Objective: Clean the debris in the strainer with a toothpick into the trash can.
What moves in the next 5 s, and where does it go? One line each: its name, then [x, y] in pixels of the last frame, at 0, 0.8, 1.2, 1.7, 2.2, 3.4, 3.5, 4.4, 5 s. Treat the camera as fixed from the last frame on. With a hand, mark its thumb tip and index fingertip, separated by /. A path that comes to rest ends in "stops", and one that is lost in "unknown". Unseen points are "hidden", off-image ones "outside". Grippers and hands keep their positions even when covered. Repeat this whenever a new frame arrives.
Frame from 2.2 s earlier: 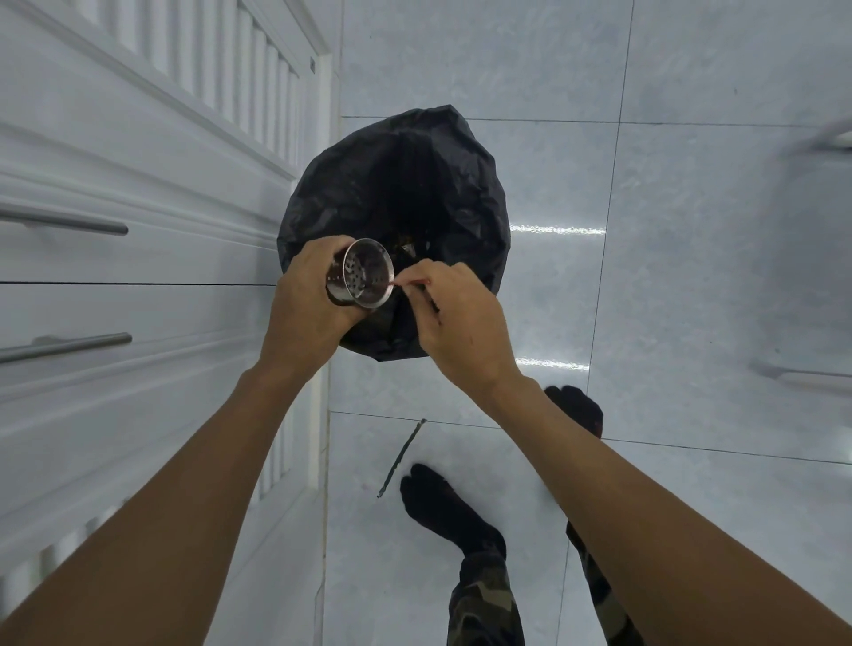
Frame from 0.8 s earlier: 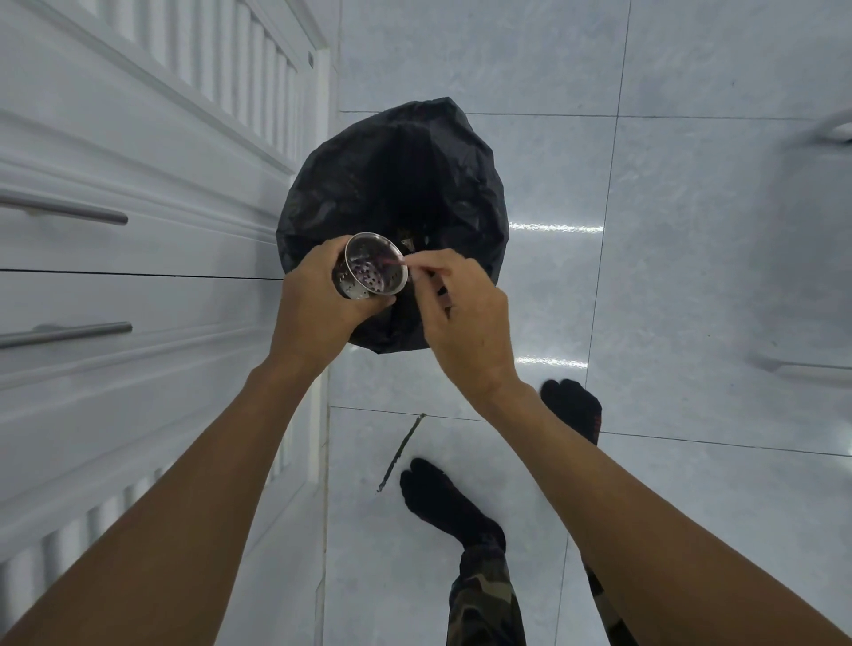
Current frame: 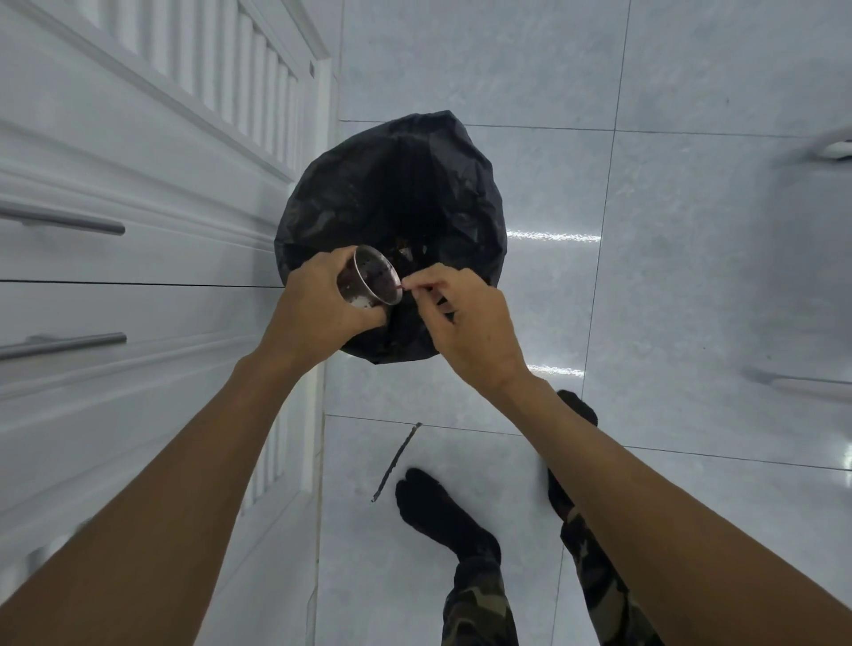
red toothpick: [399, 285] [400, 264] [399, 272] [391, 282] [396, 276] [398, 68] hidden hidden hidden
left hand: [389, 307]/[358, 253] [382, 306]/[350, 256] [382, 304]/[348, 255] [387, 312]/[354, 266] [384, 312]/[346, 268] [342, 202]/[103, 57] unknown
right hand: [420, 287]/[411, 280] [429, 273]/[426, 261] [422, 274]/[417, 266] [410, 281]/[403, 275] [424, 276]/[420, 269] [499, 52]/[470, 41] unknown

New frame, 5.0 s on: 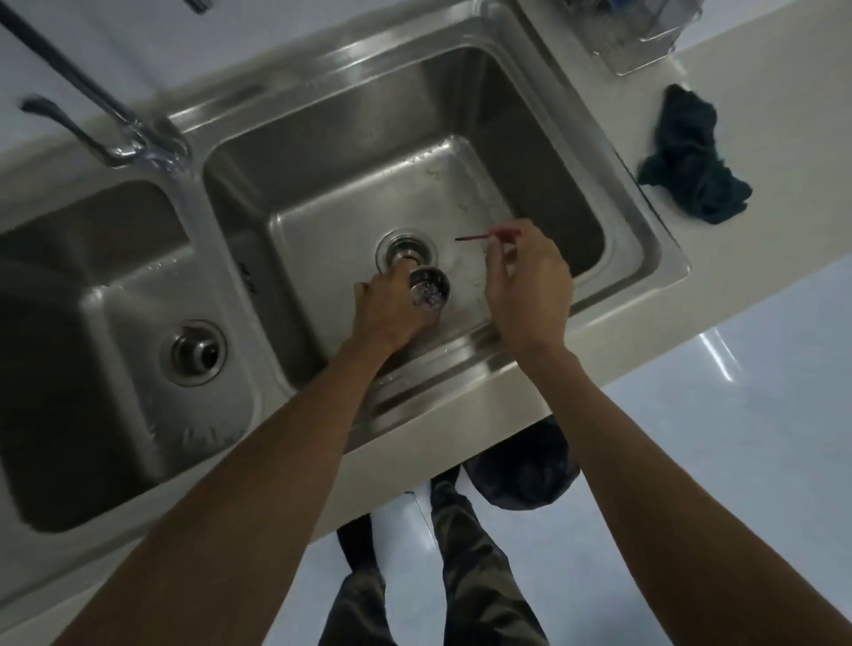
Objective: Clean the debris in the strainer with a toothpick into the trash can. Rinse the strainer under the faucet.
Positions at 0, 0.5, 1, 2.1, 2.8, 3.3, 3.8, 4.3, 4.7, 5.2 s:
red toothpick: [473, 237] [471, 209] [467, 214] [487, 182] outside outside outside outside hidden hidden
left hand: [438, 313]/[419, 268] [446, 309]/[428, 272] [443, 313]/[427, 270] [459, 271]/[410, 231] [529, 125]/[481, 95] [505, 157]/[463, 134] [504, 147]/[462, 124] [424, 158]/[385, 127] [172, 196]/[137, 186] [117, 163]/[88, 167]
right hand: [496, 236]/[494, 229] [483, 219]/[477, 212] [477, 227]/[473, 219] [480, 221]/[483, 192] [619, 14]/[626, 14] outside/[642, 16] [623, 29]/[631, 22] [481, 99]/[501, 58] [345, 278]/[355, 240] [377, 331]/[365, 303]

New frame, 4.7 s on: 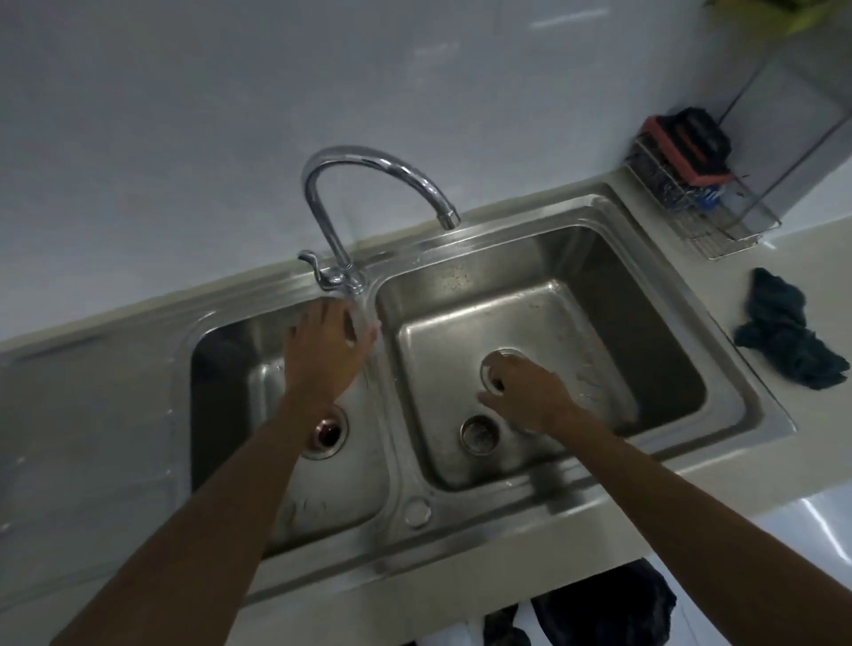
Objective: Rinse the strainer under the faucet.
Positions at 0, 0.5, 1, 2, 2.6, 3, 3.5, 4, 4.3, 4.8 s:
perforated metal sink strainer: [479, 434] [474, 431] [471, 318] [456, 281] [448, 295] [454, 277] [462, 286] [453, 293] [452, 295] [466, 304]
chrome faucet lever handle: [315, 268] [315, 268] [304, 265] [310, 264] [300, 251] stops
left hand: [375, 323]/[348, 312] [333, 293]/[310, 293] [309, 260]/[305, 256] [294, 244]/[301, 245] [290, 194]/[294, 182] [304, 218]/[297, 178] [350, 264]/[334, 252] [357, 286]/[338, 269] [373, 284]/[342, 267] [350, 280]/[315, 254]
right hand: [476, 394]/[484, 363] [479, 440]/[469, 411] [458, 344]/[478, 299] [441, 308]/[465, 259] [429, 319]/[455, 270] [436, 302]/[465, 257] [473, 262]/[450, 293] [434, 297]/[460, 284] [436, 315]/[468, 272] [447, 325]/[478, 284]

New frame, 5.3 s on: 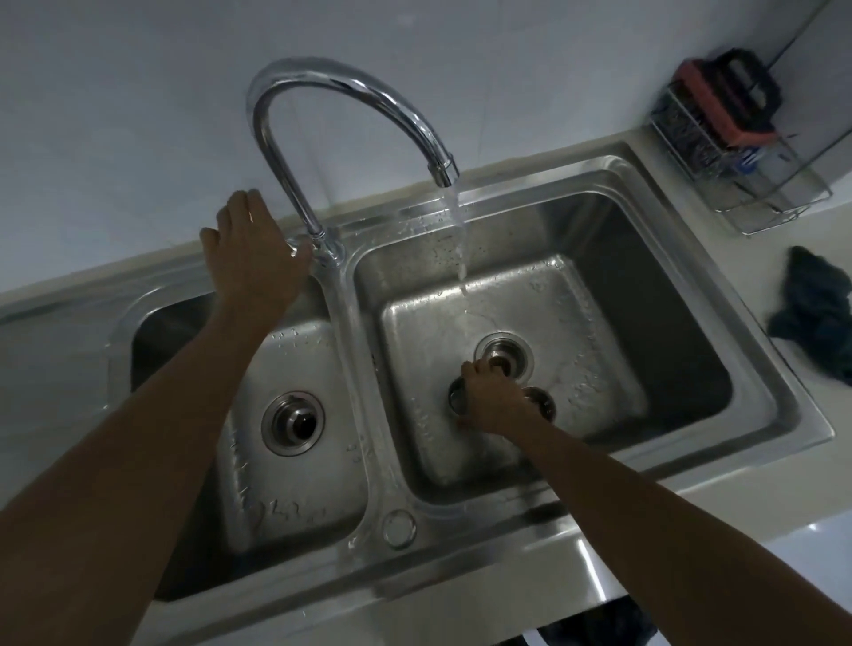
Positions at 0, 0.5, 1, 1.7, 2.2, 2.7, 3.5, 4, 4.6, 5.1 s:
perforated metal sink strainer: [539, 405] [539, 405] [535, 407] [530, 409] [506, 284] [458, 259] [424, 267] [452, 280] [449, 269] [451, 272]
chrome faucet lever handle: [289, 245] [292, 247] [300, 251] [290, 249] [278, 233] [273, 227] [261, 217] stops
left hand: [305, 243]/[248, 200] [314, 235]/[255, 206] [330, 252]/[264, 216] [332, 266]/[266, 216] [270, 235]/[259, 203] [238, 210]/[254, 219] [297, 256]/[285, 233] [311, 273]/[297, 249] [317, 277]/[309, 255] [329, 280]/[319, 257]
right hand: [461, 418]/[469, 371] [456, 425]/[460, 377] [481, 417]/[494, 358] [518, 406]/[531, 367] [472, 303]/[514, 253] [429, 291]/[473, 225] [408, 298]/[450, 245] [465, 259]/[448, 290] [452, 255]/[452, 262] [429, 294]/[470, 242]

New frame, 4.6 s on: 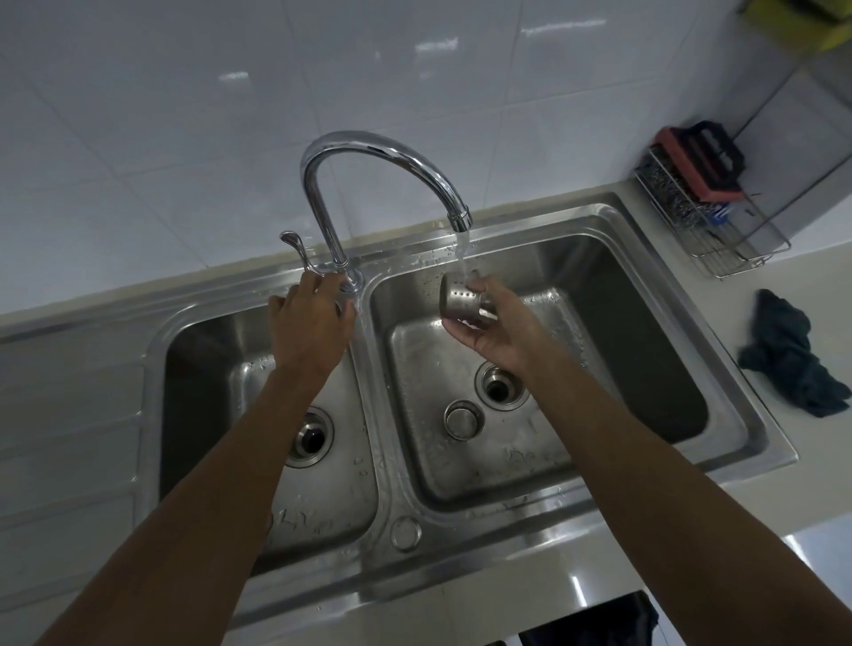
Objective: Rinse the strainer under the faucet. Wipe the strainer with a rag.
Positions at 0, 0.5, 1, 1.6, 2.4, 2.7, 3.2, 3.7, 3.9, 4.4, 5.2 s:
perforated metal sink strainer: [465, 300] [464, 299] [464, 302] [457, 311] [493, 418] [522, 453] [466, 328] [471, 332] [471, 409] [494, 422] [516, 431]
chrome faucet lever handle: [297, 248] [297, 248] [297, 248] [297, 248] [297, 248] [297, 248] [297, 248] [302, 252] [303, 254] [308, 259] [303, 268]
left hand: [343, 301]/[337, 282] [353, 304]/[345, 284] [360, 312]/[353, 289] [388, 311]/[382, 290] [400, 335]/[391, 312] [334, 285]/[322, 266] [294, 276]/[264, 251] [302, 277]/[292, 234] [300, 274]/[292, 239] [313, 276]/[303, 250] [393, 341]/[368, 311]
right hand: [462, 287]/[461, 292] [440, 320]/[477, 276] [442, 327]/[474, 275] [442, 336]/[473, 283] [472, 410]/[495, 420] [508, 467]/[523, 446] [454, 354]/[476, 305] [457, 360]/[483, 312] [475, 434]/[459, 386] [509, 437]/[486, 394] [521, 432]/[525, 395]

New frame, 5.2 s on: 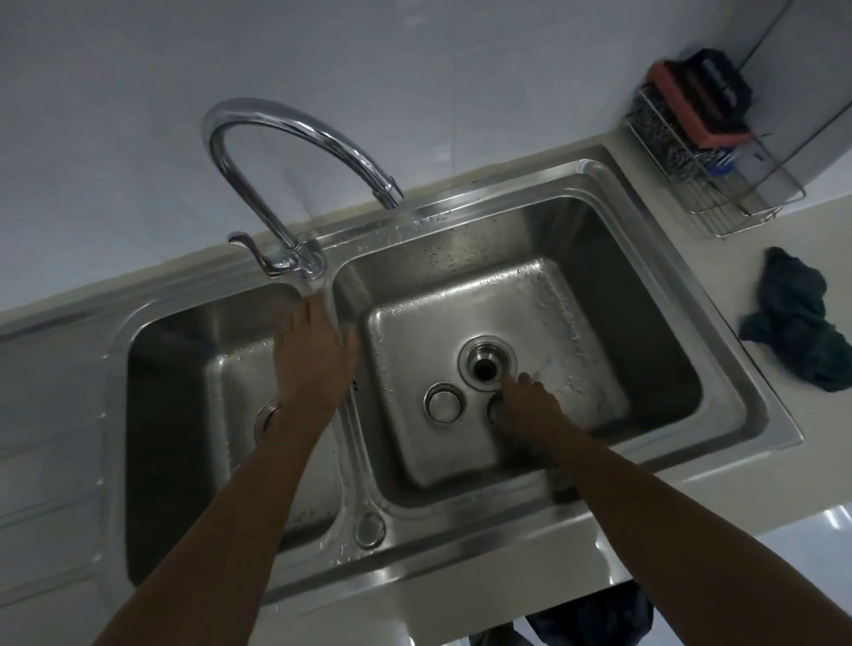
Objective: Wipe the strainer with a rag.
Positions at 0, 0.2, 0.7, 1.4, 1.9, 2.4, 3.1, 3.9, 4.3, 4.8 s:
perforated metal sink strainer: [443, 404] [443, 404] [443, 404] [440, 401] [457, 407] [467, 329] [434, 318] [438, 306] [441, 332] [455, 313]
dark teal rag: [797, 321] [797, 321] [797, 321] [799, 310] [623, 314] [573, 317] [448, 308] [481, 343] [457, 337] [473, 368]
left hand: [349, 330]/[321, 299] [411, 369]/[398, 339] [508, 410]/[504, 381] [501, 393]/[491, 364] [464, 426]/[455, 387] [484, 360]/[455, 320] [441, 299]/[468, 289] [478, 310]/[443, 258] [460, 334]/[428, 266] [471, 341]/[444, 269]
right hand: [503, 415]/[508, 376] [500, 419]/[506, 374] [667, 326]/[688, 304] [778, 335]/[807, 335] [632, 316]/[652, 322] [582, 317]/[605, 322] [462, 266]/[440, 268] [479, 296]/[461, 301] [451, 338]/[447, 338] [456, 320]/[450, 329]

